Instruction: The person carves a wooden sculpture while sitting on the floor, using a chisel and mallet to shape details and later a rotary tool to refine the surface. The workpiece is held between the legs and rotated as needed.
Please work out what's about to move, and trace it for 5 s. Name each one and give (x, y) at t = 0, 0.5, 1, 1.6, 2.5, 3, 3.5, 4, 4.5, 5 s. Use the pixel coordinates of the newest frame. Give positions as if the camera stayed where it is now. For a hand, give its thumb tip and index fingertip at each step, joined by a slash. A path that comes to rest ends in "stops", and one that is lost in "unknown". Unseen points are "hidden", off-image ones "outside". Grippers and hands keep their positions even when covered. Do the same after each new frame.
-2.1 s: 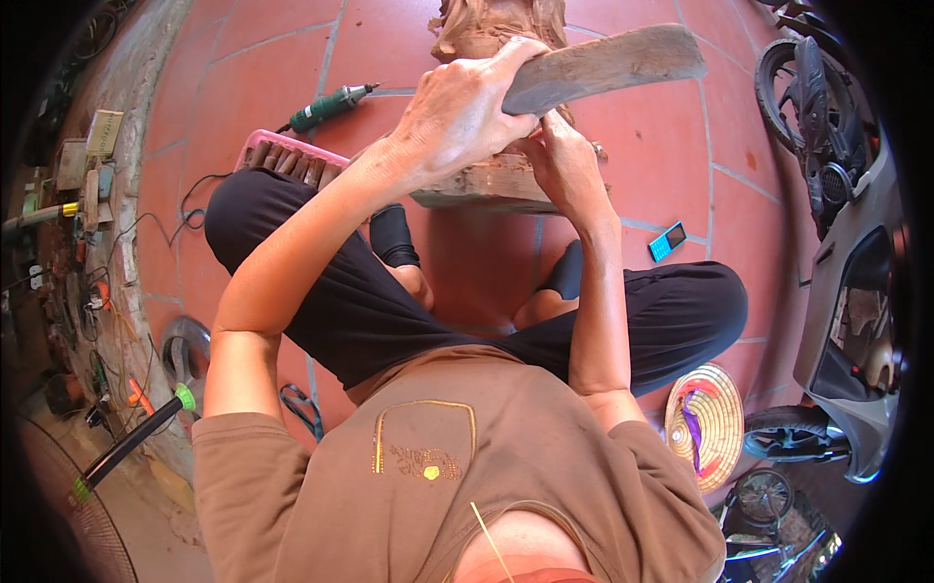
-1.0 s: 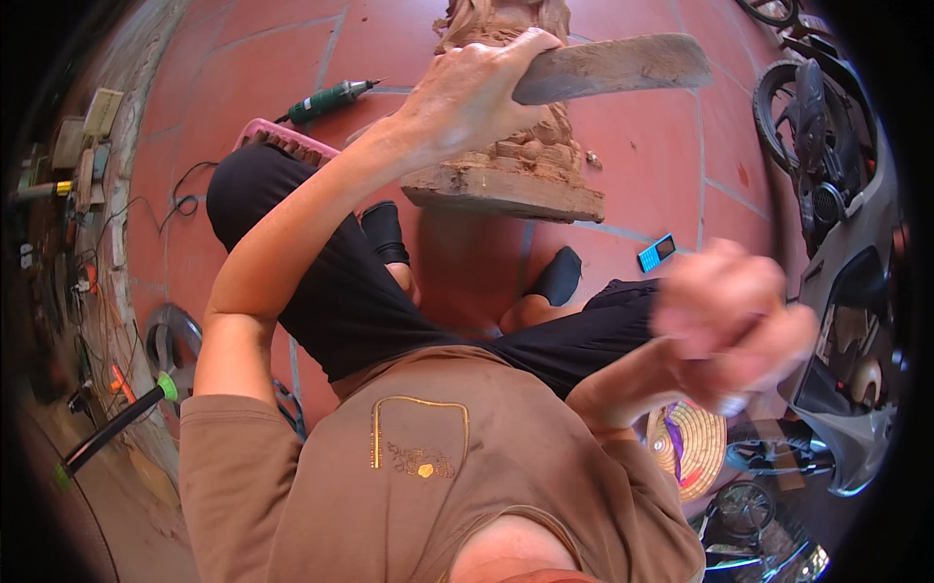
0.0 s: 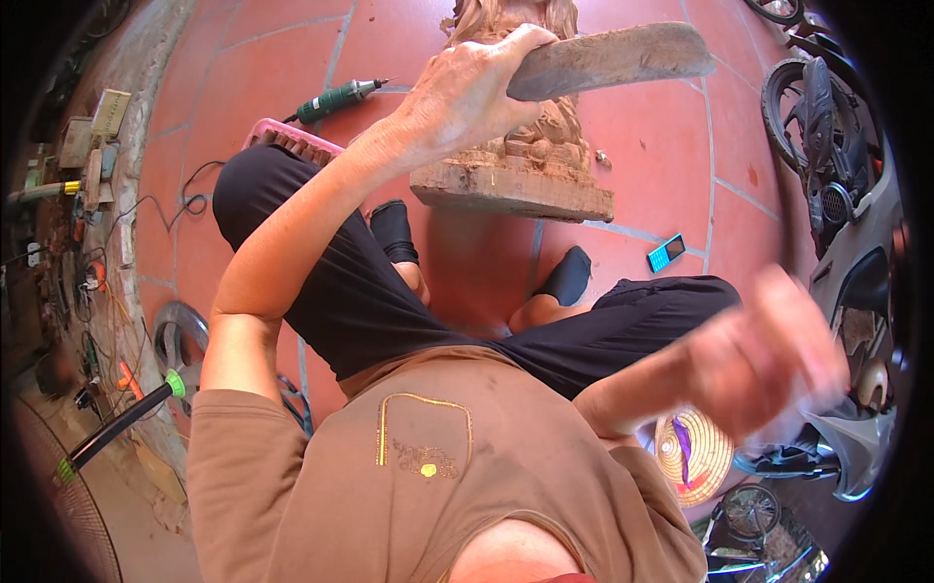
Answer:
flat wooden mallet: (601, 60) (591, 47) (443, 35) (455, 35) (491, 40) (491, 48) (506, 35) (515, 62) (503, 50) (513, 44)
wooden-handled chisel: hidden (548, 115) (546, 86) (535, 71) (524, 79) (555, 88) (542, 82) (534, 91) (557, 100) (550, 96)
left hand: (535, 103)/(549, 38) (533, 100)/(540, 27) (450, 86)/(445, 19) (447, 90)/(436, 18) (450, 102)/(451, 22) (435, 105)/(445, 35) (458, 94)/(462, 14) (447, 112)/(469, 44) (443, 107)/(457, 33) (471, 110)/(484, 8)
right hand: (761, 324)/(757, 331) (518, 124)/(529, 117) (521, 94)/(532, 90) (509, 82)/(523, 78) (502, 92)/(521, 93) (530, 98)/(536, 88) (518, 95)/(534, 91) (513, 96)/(530, 93) (532, 106)/(540, 100) (524, 105)/(533, 100)

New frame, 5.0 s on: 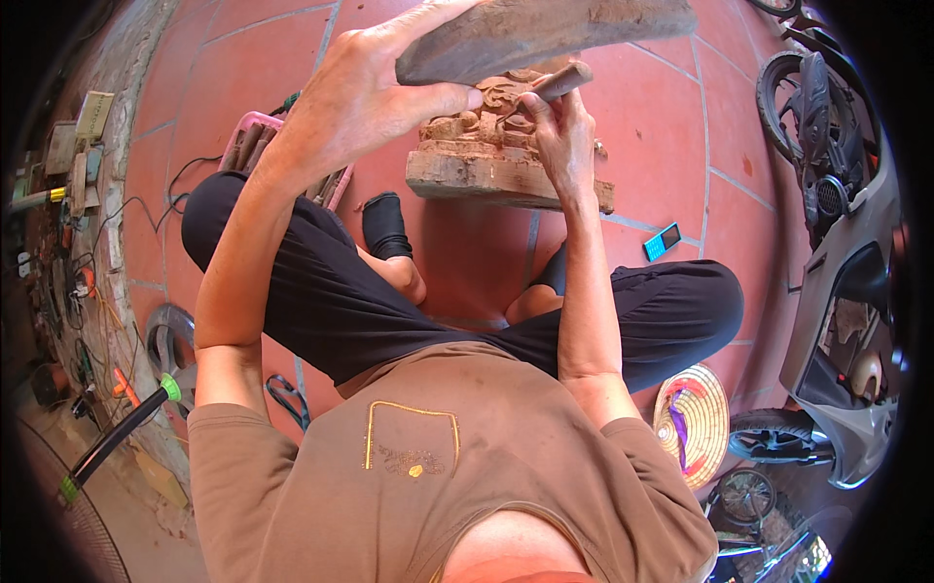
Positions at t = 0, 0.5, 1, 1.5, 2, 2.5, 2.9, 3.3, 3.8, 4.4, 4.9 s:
flat wooden mallet: (525, 34) (529, 36) (500, 41) (497, 39) (498, 41) (500, 43) (503, 46) (496, 48) (491, 45) (486, 45) (483, 42)
wooden-handled chisel: (552, 86) (541, 84) (586, 92) (553, 91) (560, 99) (545, 124) (553, 153) (547, 159) (546, 159) (546, 162) (547, 146)
left hand: (479, 104)/outside (461, 96)/(480, 6) (435, 100)/(452, 19) (433, 96)/(446, 13) (436, 96)/(449, 13) (437, 99)/(456, 19) (442, 104)/(460, 22) (440, 105)/(458, 22) (434, 103)/(449, 25) (433, 101)/(448, 24) unknown
right hand: (525, 95)/(534, 90) (518, 98)/(530, 86) (559, 95)/(566, 80) (519, 93)/(543, 81) (520, 101)/(524, 101) (510, 115)/(515, 116) (516, 148)/(521, 148) (509, 154)/(515, 149) (513, 158)/(516, 151) (512, 160)/(517, 148) (516, 139)/(520, 131)

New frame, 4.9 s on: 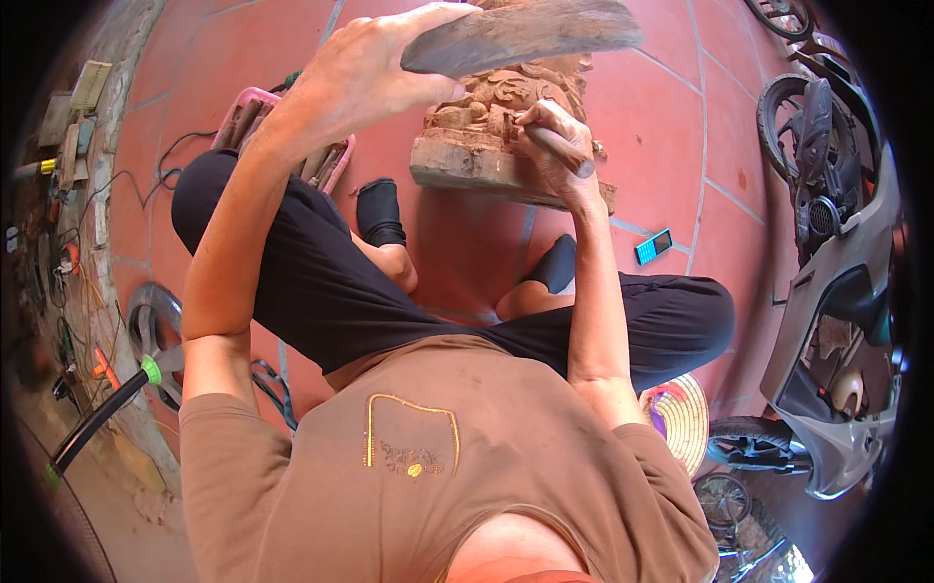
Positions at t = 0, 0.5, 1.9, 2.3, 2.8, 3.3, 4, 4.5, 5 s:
flat wooden mallet: (511, 34) (509, 30) (500, 31) (501, 30) (500, 32) (501, 33) (479, 23) (469, 10) outside
wooden-handled chisel: (553, 144) (551, 138) (545, 130) (549, 165) (549, 160) (551, 148) (547, 142) (582, 127) (589, 102)
right hand: (522, 134)/(528, 126) (519, 129)/(522, 121) (512, 123)/(520, 117) (514, 153)/(518, 144) (515, 150)/(517, 143) (514, 146)/(521, 138) (514, 144)/(515, 139) (531, 127)/(538, 129) (541, 119)/(549, 114)

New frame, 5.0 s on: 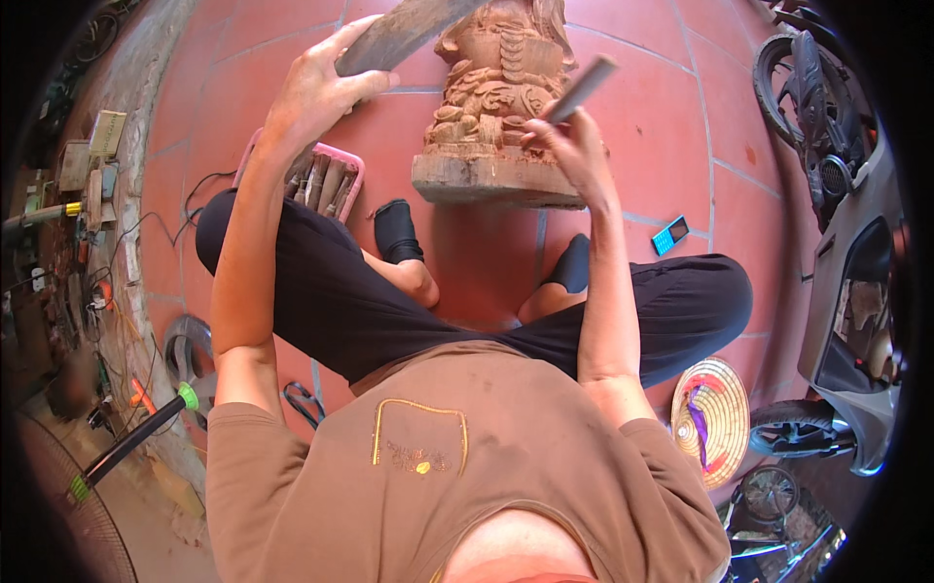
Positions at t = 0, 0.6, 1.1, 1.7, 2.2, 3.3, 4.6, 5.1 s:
flat wooden mallet: (404, 28) (385, 39) (328, 25) (271, 28) (177, 95) (292, 189) (302, 169) (302, 169)
wooden-handled chisel: (572, 98) (573, 105) (503, 116) (515, 93) (503, 88) (422, 78) hidden hidden
green rotary tool: (336, 104) (336, 104) (336, 104) (336, 104) (336, 104) (336, 104) (346, 106) (294, 40)
left hand: (393, 80)/(382, 24) (396, 75)/(385, 15) (357, 51)/outside (317, 41)/outside (212, 111)/(184, 84) (318, 228)/(290, 208) (322, 130)/(333, 104) (277, 72)/(279, 44)
right hand: (530, 122)/(537, 116) (527, 117)/(537, 106) (475, 150)/(479, 140) (494, 115)/(498, 105) (475, 127)/(482, 101) (405, 126)/(412, 100) (364, 221)/(363, 217) (373, 228)/(366, 222)

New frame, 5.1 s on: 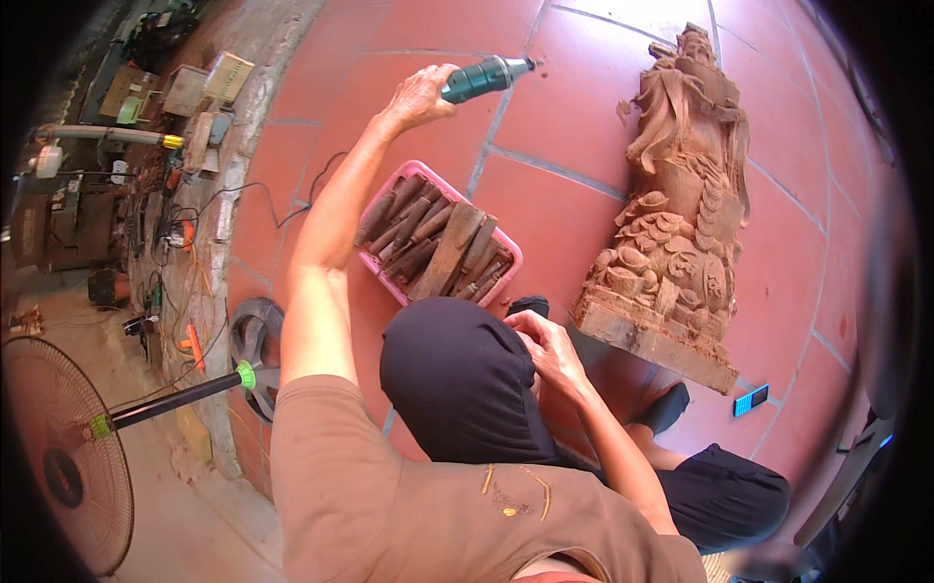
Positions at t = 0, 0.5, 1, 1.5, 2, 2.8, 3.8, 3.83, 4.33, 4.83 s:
green rotary tool: (482, 79) (329, 165) (435, 536) (596, 441) (600, 427) (587, 421) (591, 424) (589, 426) (574, 423) (571, 429)
left hand: (449, 105)/(458, 71) (342, 199)/(340, 179) (425, 499)/(378, 432) (549, 443)/(561, 404) (545, 459)/(545, 400) (540, 461)/(530, 399) (542, 450)/(545, 389) (541, 451)/(543, 388) (533, 458)/(540, 396) (525, 424)/(552, 401)
right hand: (515, 334)/(509, 322) (555, 332)/(547, 317) (496, 479)/(463, 411) (599, 412)/(582, 370) (618, 408)/(591, 360) (620, 387)/(579, 363) (579, 430)/(579, 364) (580, 431)/(578, 366) (580, 400)/(559, 361) (589, 397)/(567, 364)

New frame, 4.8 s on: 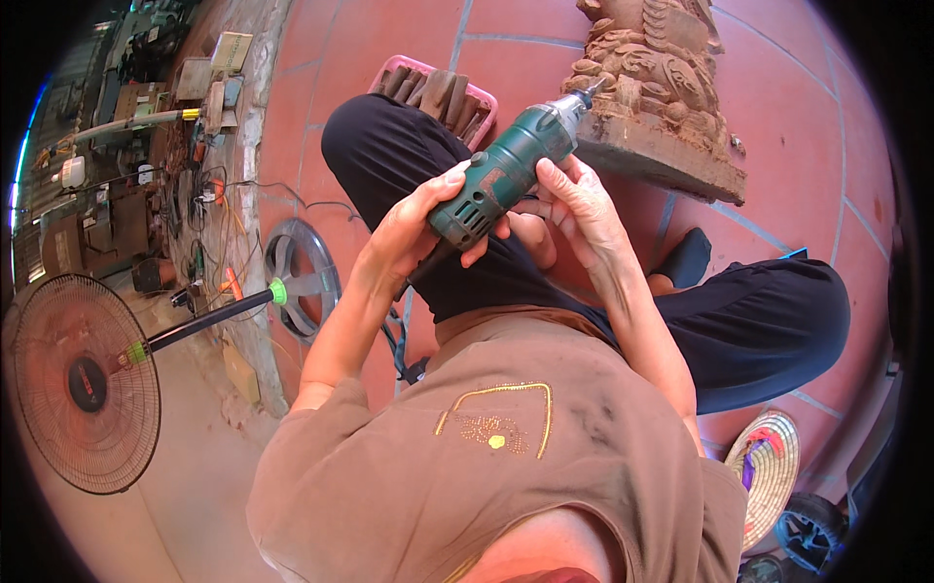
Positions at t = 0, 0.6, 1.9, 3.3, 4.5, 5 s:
green rotary tool: (506, 169) (525, 164) (534, 198) (512, 224) (523, 131) (525, 128)
left hand: (457, 171)/(504, 176) (405, 163)/(452, 157) (484, 269)/(484, 216) (489, 303)/(478, 219) (447, 158)/(512, 96) (451, 149)/(516, 95)
right hand: (540, 161)/(521, 148) (571, 150)/(540, 143) (537, 188)/(520, 175) (503, 229)/(491, 201) (503, 128)/(491, 108) (505, 126)/(495, 103)

